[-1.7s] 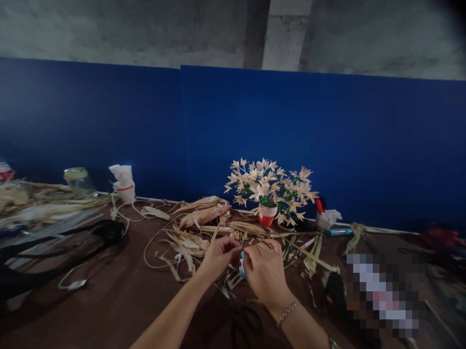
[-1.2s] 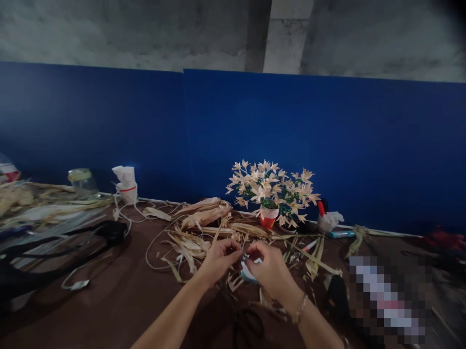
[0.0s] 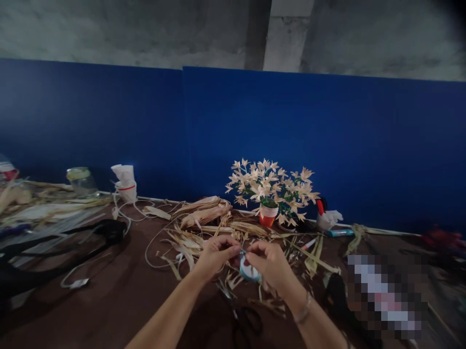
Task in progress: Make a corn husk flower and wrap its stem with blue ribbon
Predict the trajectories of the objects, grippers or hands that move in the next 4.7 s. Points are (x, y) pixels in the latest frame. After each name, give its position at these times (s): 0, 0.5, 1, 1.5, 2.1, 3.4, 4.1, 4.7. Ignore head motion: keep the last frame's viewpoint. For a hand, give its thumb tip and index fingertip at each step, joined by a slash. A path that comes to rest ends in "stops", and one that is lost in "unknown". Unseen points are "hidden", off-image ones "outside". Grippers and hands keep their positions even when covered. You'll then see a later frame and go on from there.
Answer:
corn husk flower with stem: (267, 286) (267, 289) (267, 291) (264, 288) (261, 285) (266, 284) (259, 279) (258, 281)
right hand: (247, 256)/(246, 262) (251, 252)/(247, 256) (245, 259)/(244, 266) (252, 250)/(247, 257) (243, 260)/(244, 265) (246, 263)/(245, 270) (247, 240)/(242, 242) (247, 255)/(240, 257)

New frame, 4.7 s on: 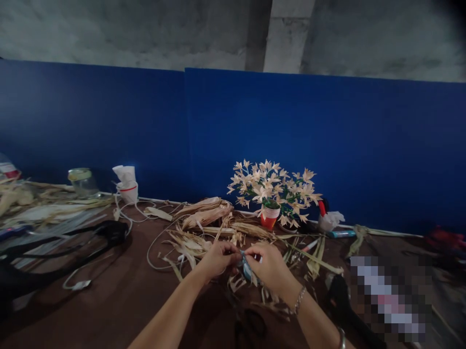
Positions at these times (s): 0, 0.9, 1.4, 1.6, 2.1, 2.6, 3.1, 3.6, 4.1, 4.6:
left hand: (245, 255)/(241, 259) (242, 248)/(240, 252) (242, 252)/(241, 248) (245, 258)/(243, 258) (245, 253)/(241, 252) (242, 250)/(239, 251) (246, 257)/(243, 258) (245, 250)/(239, 250) (244, 248)/(243, 247) (245, 246)/(241, 252)
right hand: (250, 257)/(243, 259) (249, 255)/(243, 257) (249, 251)/(242, 252) (245, 261)/(244, 269) (248, 256)/(244, 255) (249, 251)/(240, 252) (247, 263)/(244, 262) (252, 248)/(249, 253) (251, 251)/(247, 252) (250, 253)/(245, 255)

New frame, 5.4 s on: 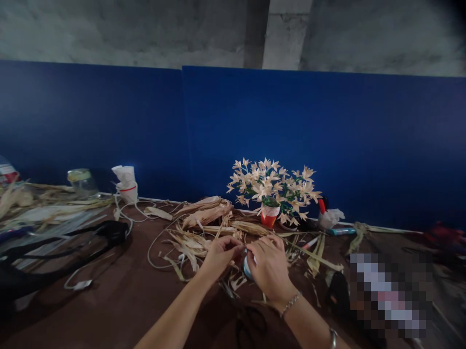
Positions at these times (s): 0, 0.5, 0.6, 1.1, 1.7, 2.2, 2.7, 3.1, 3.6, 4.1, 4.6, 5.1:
corn husk flower with stem: hidden hidden hidden (244, 244) (260, 267) (277, 291) hidden hidden hidden (269, 286) stops
right hand: (250, 251)/(246, 254) (251, 249)/(247, 247) (251, 249)/(246, 247) (251, 248)/(247, 250) (250, 252)/(247, 252) (251, 259)/(250, 268) (251, 254)/(248, 254) (252, 250)/(248, 256) (250, 252)/(248, 252) (248, 249)/(245, 260) stops

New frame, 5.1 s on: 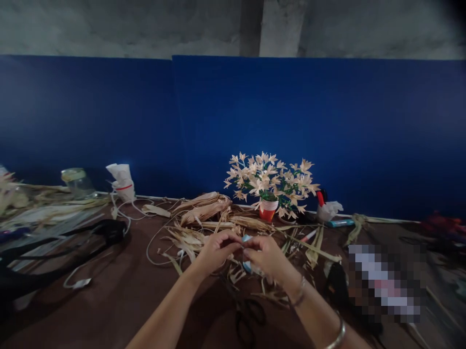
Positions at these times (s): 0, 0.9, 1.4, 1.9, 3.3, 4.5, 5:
corn husk flower with stem: (267, 281) (264, 285) (259, 285) (259, 281) (260, 283) (270, 290) (248, 247)
left hand: (241, 245)/(242, 246) (241, 246)/(243, 249) (242, 244)/(237, 237) (242, 238)/(243, 230) (243, 242)/(240, 246) (242, 243)/(239, 239) (247, 240)/(246, 240)
right hand: (243, 251)/(243, 258) (242, 252)/(240, 258) (246, 245)/(244, 252) (249, 242)/(245, 246) (247, 246)/(244, 248) (246, 246)/(247, 251) (251, 243)/(248, 247)

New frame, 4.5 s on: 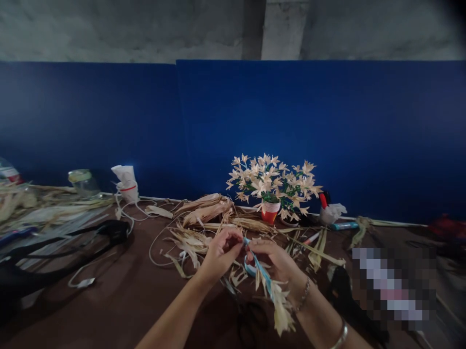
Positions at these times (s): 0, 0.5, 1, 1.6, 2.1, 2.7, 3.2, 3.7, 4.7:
corn husk flower with stem: (273, 293) (250, 249) (250, 246) (244, 286) (232, 272) hidden hidden hidden hidden
roll of light blue ribbon: (251, 265) (248, 261) (247, 261) (258, 267) stops
left hand: (245, 244)/(242, 240) (250, 242)/(249, 242) (247, 242)/(248, 245) (251, 242)/(250, 248) (259, 241)/(260, 240) (256, 231)/(257, 234) (256, 232)/(259, 232) (255, 231)/(259, 231) (241, 245)/(241, 247)
right hand: (249, 248)/(249, 253) (254, 245)/(250, 249) (250, 247)/(248, 253) (249, 244)/(245, 243) (258, 232)/(256, 237) (259, 231)/(257, 235) (261, 229)/(260, 235) (262, 228)/(259, 235) (363, 305)/(355, 288)

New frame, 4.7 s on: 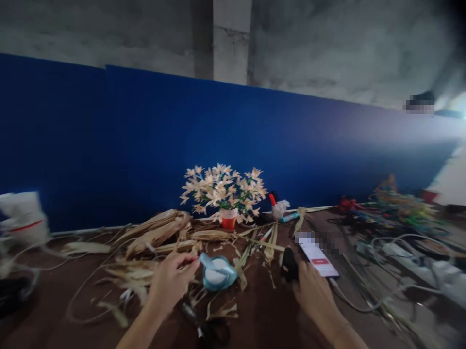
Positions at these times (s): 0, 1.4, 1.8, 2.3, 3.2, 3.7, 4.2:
black hot glue gun: (291, 266) (235, 268) (233, 271) (234, 271) (235, 269) (234, 269) (271, 255)
left hand: (196, 260)/(198, 261) (210, 264)/(211, 268) stops
right hand: (300, 278)/(295, 265) (233, 274)/(230, 274) (234, 277)/(231, 275) (235, 277)/(233, 277) (236, 277)/(234, 277) (236, 277)/(234, 276) (275, 263)/(274, 258)

